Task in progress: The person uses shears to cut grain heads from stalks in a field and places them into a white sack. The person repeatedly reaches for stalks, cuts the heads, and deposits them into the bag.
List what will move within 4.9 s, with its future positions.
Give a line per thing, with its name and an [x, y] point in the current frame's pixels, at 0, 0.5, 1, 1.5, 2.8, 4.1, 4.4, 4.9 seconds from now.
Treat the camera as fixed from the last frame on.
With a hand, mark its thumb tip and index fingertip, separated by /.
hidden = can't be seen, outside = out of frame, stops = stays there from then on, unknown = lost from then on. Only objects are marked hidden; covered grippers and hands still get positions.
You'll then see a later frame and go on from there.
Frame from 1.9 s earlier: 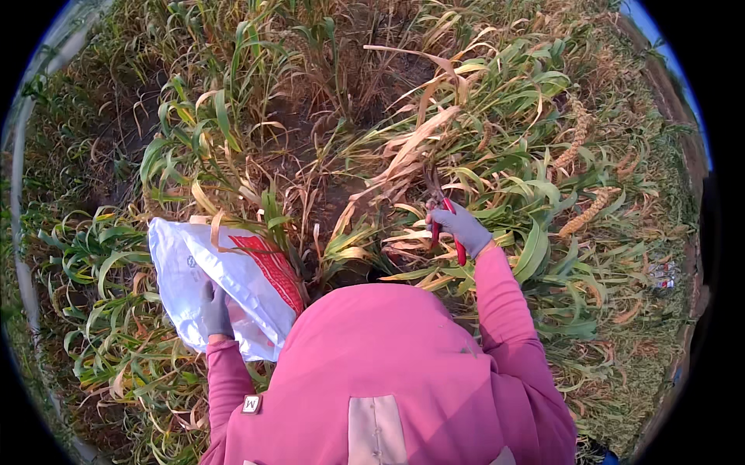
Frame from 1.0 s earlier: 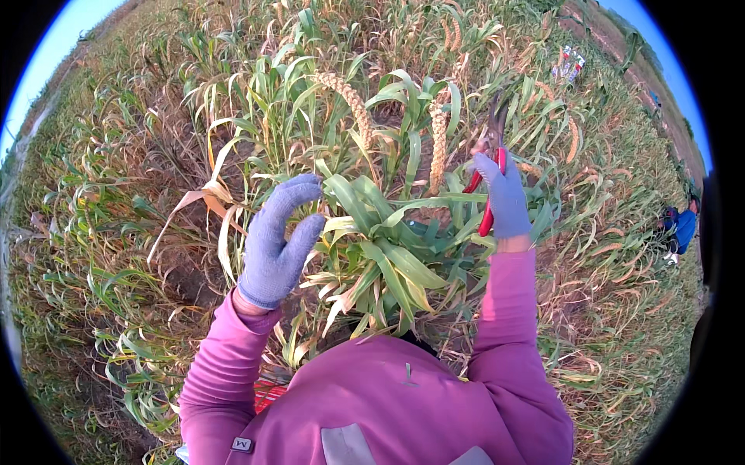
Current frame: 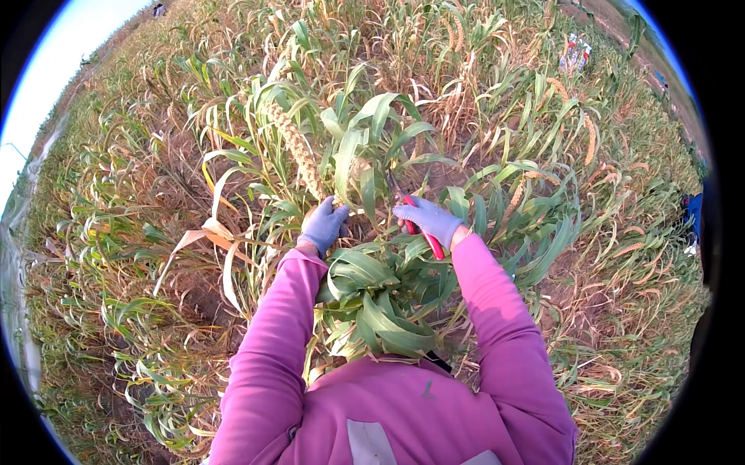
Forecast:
red-handled pruning shears: [409, 207] [402, 168] [369, 140] [329, 169] [410, 154] [301, 174] [309, 223] [316, 256]
bunch of millet heads: [334, 206] [341, 211] [307, 135] [266, 189] [285, 164] [207, 170] [180, 192] [255, 246]
left hand: [346, 207]/[345, 205] [338, 225]/[326, 214] [296, 119]/[310, 116] [280, 194]/[284, 191] [298, 177]/[306, 178] [224, 185]/[230, 183] [197, 208]/[204, 206] [258, 274]/[259, 242]
right hand: [396, 210]/[398, 215] [390, 176]/[386, 169] [367, 153]/[373, 142] [324, 185]/[320, 176] [402, 151]/[397, 157] [301, 178]/[289, 185] [318, 234]/[307, 235] [329, 264]/[314, 255]

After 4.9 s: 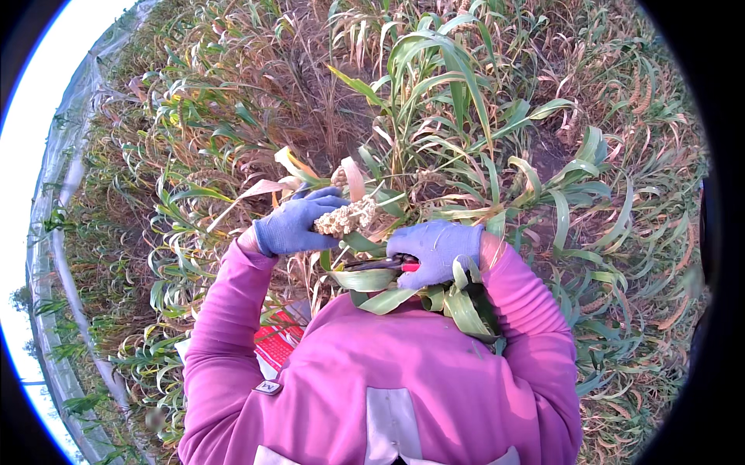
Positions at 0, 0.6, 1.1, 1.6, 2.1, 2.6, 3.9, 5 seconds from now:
red-handled pruning shears: [398, 265] [405, 309] [426, 384] [328, 306] [359, 323] [361, 303] [338, 144] [205, 295]
bunch of millet heads: [343, 217] [359, 307] [319, 249] [339, 260] [330, 261] [335, 266] [263, 252] [216, 323]
left hand: [332, 247]/[350, 214] [329, 327]/[345, 312] [303, 285]/[314, 274] [317, 297]/[331, 288] [309, 285]/[319, 270] [310, 297]/[322, 284] [260, 249]/[263, 243] [192, 336]/[203, 321]
right hand: [404, 286]/[397, 258] [404, 321]/[403, 284] [463, 434]/[420, 341] [323, 340]/[318, 307] [347, 346]/[357, 336] [347, 322]/[356, 309] [333, 153]/[325, 151] [213, 314]/[211, 304]

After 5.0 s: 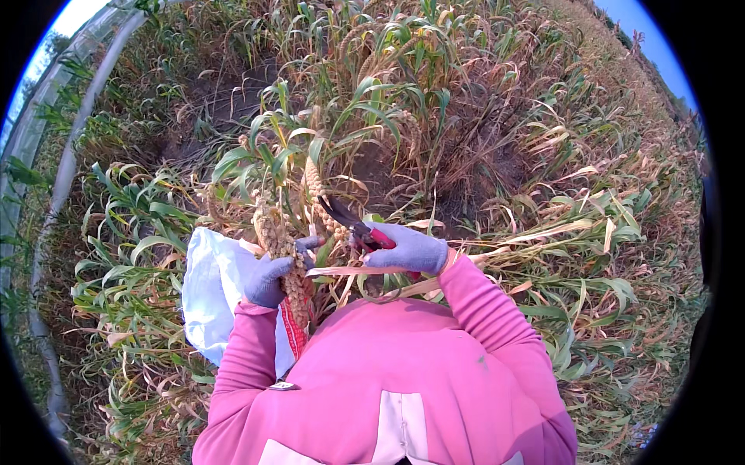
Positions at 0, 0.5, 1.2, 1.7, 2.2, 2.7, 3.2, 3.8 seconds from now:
red-handled pruning shears: [367, 235] [390, 232] [367, 247] [433, 235] [429, 241] [433, 261] [330, 262] [327, 272]
white sack with red print: [227, 293] [227, 293] [227, 293] [227, 293] [227, 293] [247, 306] [271, 299] [252, 316]
bunch of millet heads: [282, 250] [273, 228] [274, 215] [166, 303] [286, 317] [289, 307] [292, 298] [292, 298]
left hand: [288, 258]/[308, 249] [266, 234]/[281, 221] [284, 233]/[291, 210] [169, 309]/[171, 294] [290, 317]/[289, 306] [293, 304]/[293, 295] [337, 294]/[327, 277] [324, 317]/[316, 301]
right hand: [368, 264]/[356, 246] [386, 258]/[379, 247] [368, 260]/[367, 265] [434, 243]/[416, 238] [428, 247]/[417, 245] [425, 270]/[426, 268] [330, 281]/[339, 263] [326, 284]/[334, 274]

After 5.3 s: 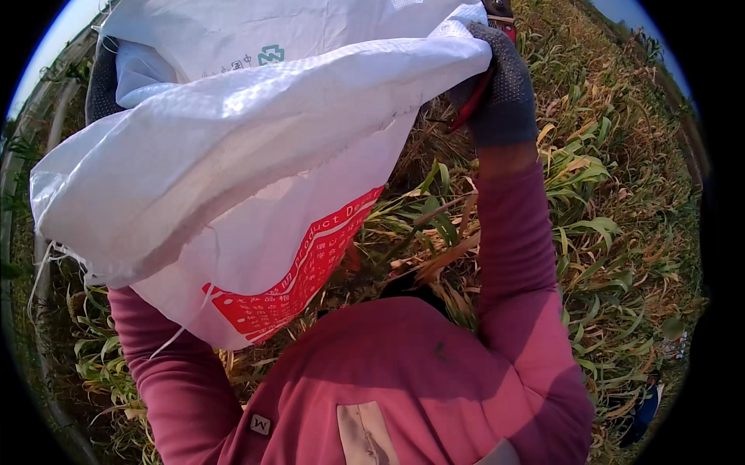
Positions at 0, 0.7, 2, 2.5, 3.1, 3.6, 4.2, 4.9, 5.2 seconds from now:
red-handled pruning shears: [498, 35] [575, 65] [484, 114] [367, 55] [223, 210] [226, 228] [310, 150] [361, 163] [347, 161]
white sack with red print: [262, 163] [436, 67] [419, 144] [409, 129] stops
small bunch of millet heads: hidden hidden hidden hidden hidden [218, 257] [197, 201] [289, 137] [266, 191]
left hand: [128, 89]/[141, 64] outside [351, 113]/[333, 112] [149, 237]/[154, 229] [187, 245]/[193, 250] [212, 251]/[216, 256] [208, 202]/[206, 191] [275, 104]/[279, 98] [254, 159]/[258, 154]
right hand: [449, 57]/[455, 29] [559, 57]/[557, 53] [477, 120]/[487, 116] [368, 61]/[358, 61] [223, 223]/[233, 226] [222, 240]/[233, 232] [303, 163]/[303, 161] [353, 177]/[351, 173] [351, 148]/[337, 159]

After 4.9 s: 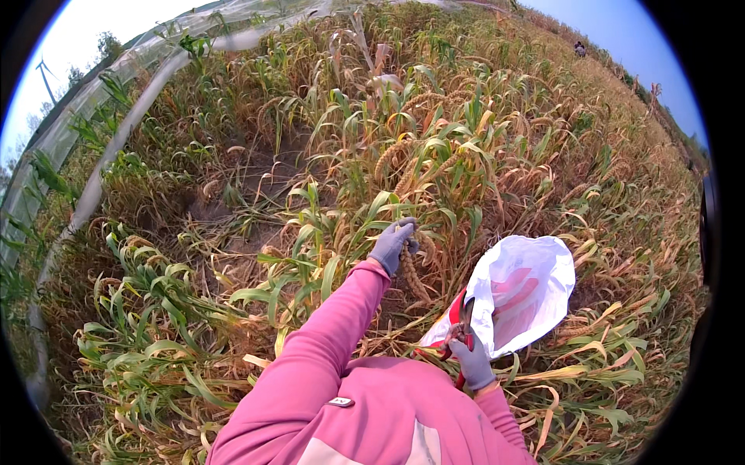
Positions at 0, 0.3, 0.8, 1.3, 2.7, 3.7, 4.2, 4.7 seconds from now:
red-handled pruning shears: [464, 330] [456, 328] [397, 329] [408, 318] [395, 307] [510, 264] [539, 275] [484, 261]
small bunch of millet heads: [410, 265] [369, 312] [339, 344] [306, 346] [315, 314] [480, 281] hidden hidden
left hand: [410, 226]/[415, 219] [371, 277]/[377, 274] [340, 344]/[349, 340] [307, 316]/[311, 310] [315, 298]/[311, 291] [332, 321]/[344, 308] [331, 333]/[334, 330] [238, 329]/[239, 325]
right hand: [452, 341]/[451, 333] [464, 319]/[448, 321] [412, 331]/[375, 328] [396, 335]/[395, 315] [382, 325]/[385, 312] [482, 289]/[493, 266] [527, 278]/[532, 270] [472, 273]/[473, 255]

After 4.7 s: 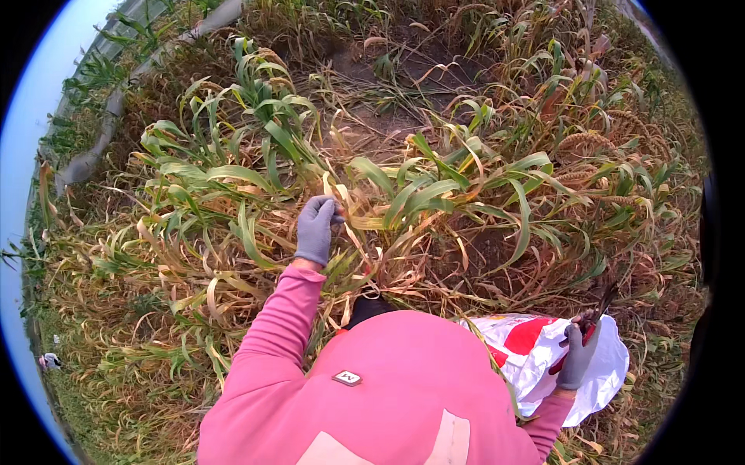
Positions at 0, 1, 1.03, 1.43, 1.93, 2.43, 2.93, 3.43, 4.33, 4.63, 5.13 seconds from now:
red-handled pruning shears: [590, 325] [529, 217] [529, 216] [495, 191] [373, 132] [337, 196] [356, 210] [334, 182] [323, 235] [321, 259] [330, 244]
bunch of millet heads with leafy stalks: [270, 64] [273, 69] [274, 69] [310, 81] [359, 204] [344, 232] [354, 225] [326, 198] [290, 278] [286, 300] [287, 293]
left hand: [329, 202]/[333, 199] [270, 101]/[241, 91] [272, 103]/[244, 93] [298, 104]/[299, 97] [292, 201]/[301, 194] [300, 219]/[308, 210] [296, 184]/[289, 163] [336, 217]/[303, 183] [276, 264]/[291, 256] [281, 285]/[303, 286] [288, 273]/[307, 278]
right hand: [575, 326]/[586, 310] [510, 237]/[522, 214] [509, 236]/[520, 213] [473, 212]/[488, 186] [364, 158]/[372, 129] [336, 223]/[338, 196] [328, 206]/[322, 194] [310, 172]/[307, 169] [313, 252]/[320, 240] [321, 277]/[321, 261] [331, 260]/[330, 246]

